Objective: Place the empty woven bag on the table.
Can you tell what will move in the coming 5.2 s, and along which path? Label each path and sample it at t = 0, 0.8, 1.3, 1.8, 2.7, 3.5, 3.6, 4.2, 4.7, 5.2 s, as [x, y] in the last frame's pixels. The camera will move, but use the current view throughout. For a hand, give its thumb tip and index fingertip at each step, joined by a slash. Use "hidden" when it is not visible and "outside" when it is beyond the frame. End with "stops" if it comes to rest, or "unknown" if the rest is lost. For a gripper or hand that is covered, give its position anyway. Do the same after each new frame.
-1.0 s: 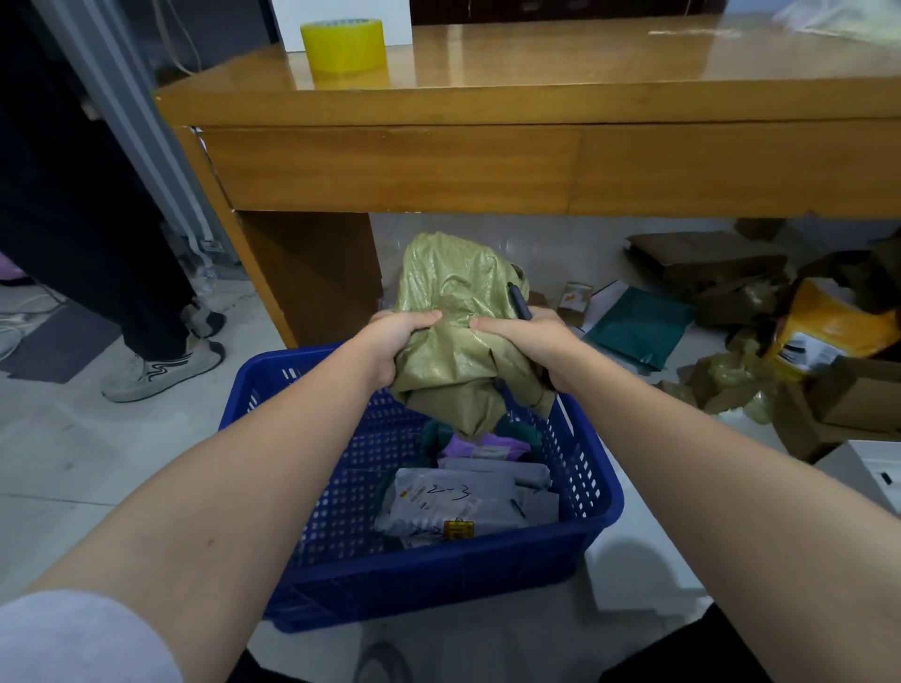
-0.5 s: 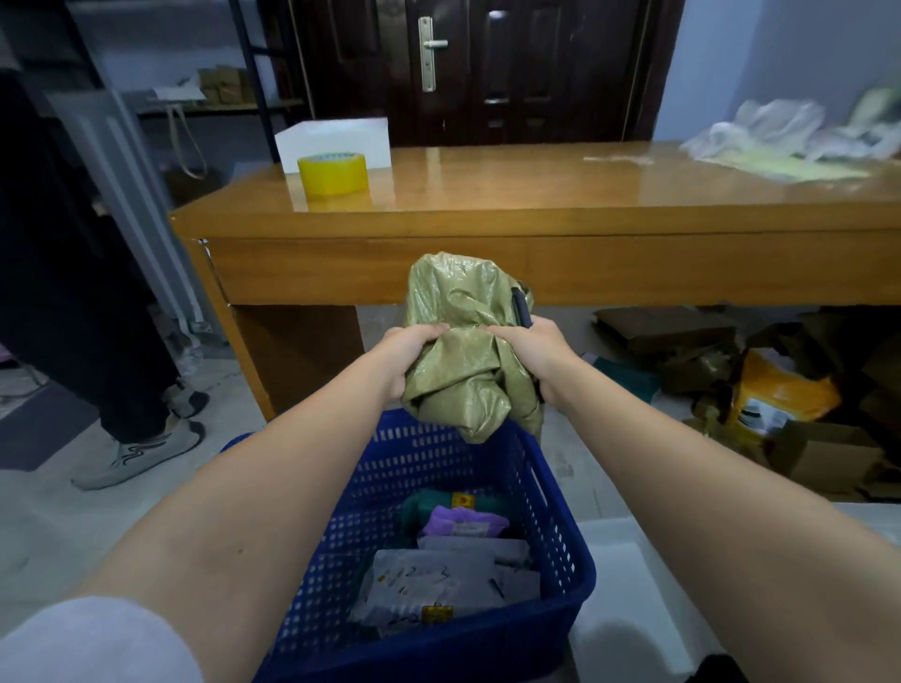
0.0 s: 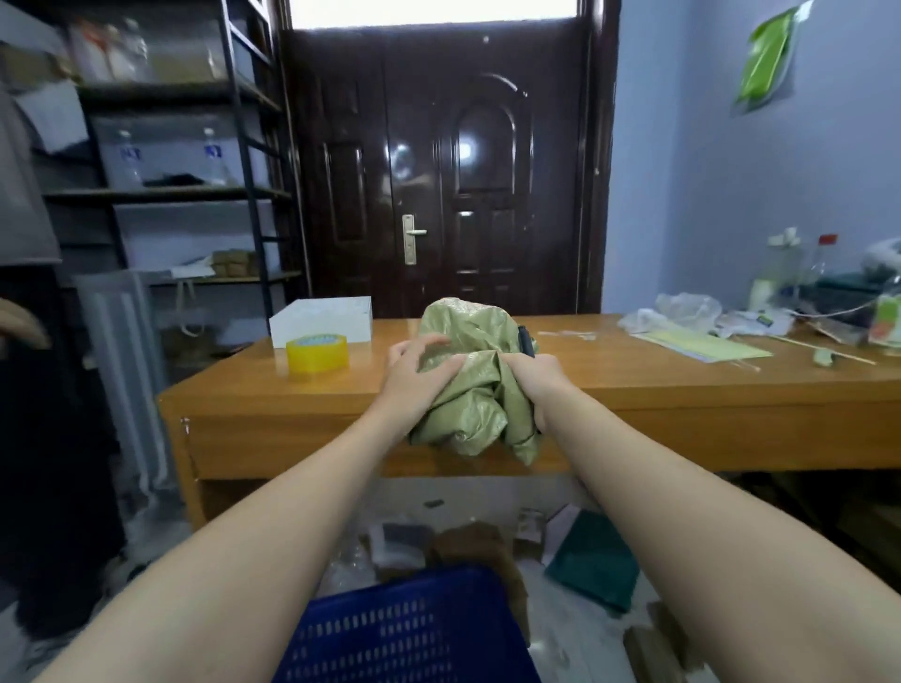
green woven bag: [472, 377] [494, 331] [481, 340] [474, 335] [486, 332] [506, 350] [506, 350] hidden hidden hidden
black marker pen: [525, 342] [546, 282] [498, 323] [499, 305] [508, 328] [613, 536] [620, 569] outside outside outside
left hand: [466, 356]/[452, 339] [494, 310]/[485, 314] [467, 333]/[443, 341] [468, 347]/[450, 328] [450, 333]/[446, 324] [564, 529]/[565, 515] [571, 562]/[573, 549] [565, 668]/[565, 673] outside outside
right hand: [488, 359]/[498, 367] [519, 285]/[529, 310] [482, 322]/[501, 348] [486, 325]/[504, 321] [535, 338]/[526, 338] [619, 534]/[613, 535] [631, 572]/[624, 570] outside outside outside

